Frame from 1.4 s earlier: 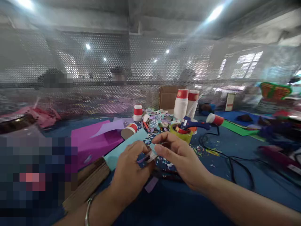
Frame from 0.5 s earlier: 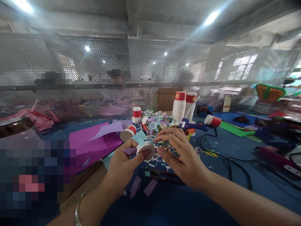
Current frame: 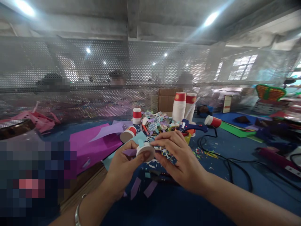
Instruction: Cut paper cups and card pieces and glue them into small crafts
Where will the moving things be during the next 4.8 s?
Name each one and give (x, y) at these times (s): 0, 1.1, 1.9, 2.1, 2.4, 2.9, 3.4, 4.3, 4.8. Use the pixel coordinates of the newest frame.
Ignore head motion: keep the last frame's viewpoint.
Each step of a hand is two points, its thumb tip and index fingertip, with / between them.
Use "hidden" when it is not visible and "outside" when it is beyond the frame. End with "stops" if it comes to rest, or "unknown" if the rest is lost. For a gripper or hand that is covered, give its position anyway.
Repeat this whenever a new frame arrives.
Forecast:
paper cup turtle craft with purple and teal card pieces: (146, 151) (145, 153) (139, 148) (138, 149) (146, 150) (158, 210) (150, 210) (152, 206) (150, 207)
blue marker pen: hidden hidden hidden hidden hidden hidden hidden (190, 167) (178, 157)
left hand: (149, 151)/(140, 155) (152, 153)/(152, 147) (142, 147)/(141, 144) (141, 146)/(140, 142) (150, 150)/(146, 147) (133, 141)/(129, 140) (155, 171)/(150, 169) outside/(159, 191) outside/(156, 195)
right hand: (158, 152)/(151, 146) (157, 156)/(149, 147) (153, 159)/(147, 145) (154, 152)/(152, 146) (152, 154)/(152, 156) (163, 207)/(166, 204) (157, 169)/(156, 173) (192, 157)/(184, 164) (181, 159)/(178, 160)

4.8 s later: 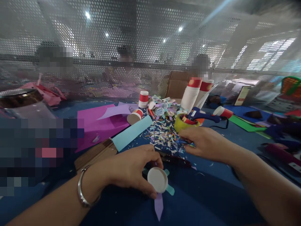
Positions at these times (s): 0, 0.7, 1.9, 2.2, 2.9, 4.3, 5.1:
blue marker pen: (185, 142) (172, 163) (173, 169) (178, 173) (166, 163) (169, 168) (168, 168)
left hand: (157, 200)/(163, 171) (153, 196)/(158, 170) (153, 194)/(159, 168) (153, 193)/(159, 169) unknown
right hand: (188, 144)/(185, 144) (167, 168)/(166, 166) (168, 168)/(166, 172) (174, 170)/(173, 179) (161, 162)/(163, 167) (163, 169)/(162, 172) (163, 170)/(164, 174)

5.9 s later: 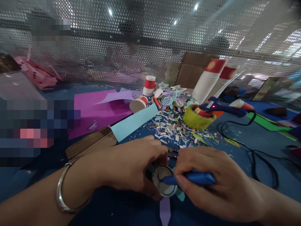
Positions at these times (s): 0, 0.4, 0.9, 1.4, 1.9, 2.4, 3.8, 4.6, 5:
blue marker pen: (187, 180) (192, 178) (190, 170) (185, 172) (188, 171) (187, 172) (195, 177) (191, 181) (192, 180)
right hand: (179, 178)/(185, 186) (185, 175)/(190, 185) (182, 164)/(186, 175) (177, 171)/(179, 179) (180, 166)/(183, 177) (179, 169)/(182, 178) (186, 170)/(193, 183) (183, 175)/(188, 188) (183, 173)/(188, 187)

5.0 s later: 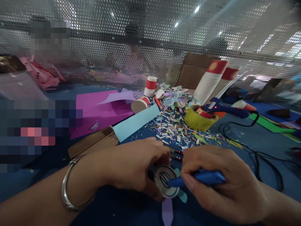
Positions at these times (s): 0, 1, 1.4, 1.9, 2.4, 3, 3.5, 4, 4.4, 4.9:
blue marker pen: (195, 180) (193, 180) (194, 170) (195, 181) (198, 173) (191, 171) (190, 173) (198, 172) (196, 172) (201, 175)
left hand: (162, 202)/(167, 172) (162, 201)/(167, 172) (164, 201)/(167, 170) (163, 200)/(167, 171) (164, 203)/(167, 171) (163, 204)/(167, 173) (161, 199)/(167, 172) (163, 206)/(169, 173) (171, 211)/(170, 172) (168, 210)/(168, 171)
right hand: (186, 173)/(191, 187) (185, 174)/(189, 189) (185, 166)/(191, 178) (187, 173)/(193, 188) (188, 166)/(193, 179) (181, 168)/(182, 176) (179, 169)/(180, 177) (188, 167)/(192, 178) (185, 167)/(192, 178) (191, 168)/(199, 182)

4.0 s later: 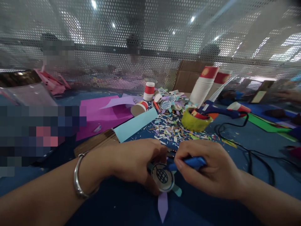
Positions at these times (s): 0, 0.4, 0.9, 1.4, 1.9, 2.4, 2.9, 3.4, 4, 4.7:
blue marker pen: (186, 164) (185, 165) (188, 166) (189, 167) (188, 174) (186, 172) (180, 175) (178, 167) (182, 157) (180, 162)
left hand: (158, 196)/(164, 169) (164, 199)/(165, 168) (162, 198)/(163, 167) (164, 197)/(164, 168) (164, 197)/(162, 171) (163, 197)/(163, 169) (162, 196)/(163, 171) (160, 194)/(164, 170) (161, 196)/(162, 169) (159, 197)/(161, 168)
right hand: (178, 161)/(181, 170) (176, 160)/(182, 170) (181, 161)/(186, 172) (183, 165)/(188, 174) (181, 171)/(189, 181) (180, 169)/(187, 177) (173, 173)/(178, 179) (170, 163)/(174, 172) (174, 153)/(176, 162) (173, 158)/(177, 167)

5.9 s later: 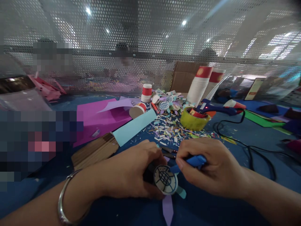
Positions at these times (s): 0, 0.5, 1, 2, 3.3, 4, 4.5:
blue marker pen: (188, 164) (190, 165) (190, 163) (192, 172) (188, 180) (189, 180) (188, 178)
left hand: (164, 202)/(165, 168) (164, 201)/(166, 167) (163, 202)/(165, 168) (166, 202)/(164, 170) (166, 201)/(163, 174) stops
right hand: (180, 160)/(187, 170) (181, 161)/(188, 171) (180, 159)/(188, 170) (184, 168)/(190, 178) (179, 177)/(188, 187) (180, 176)/(189, 186) (175, 176)/(184, 185)

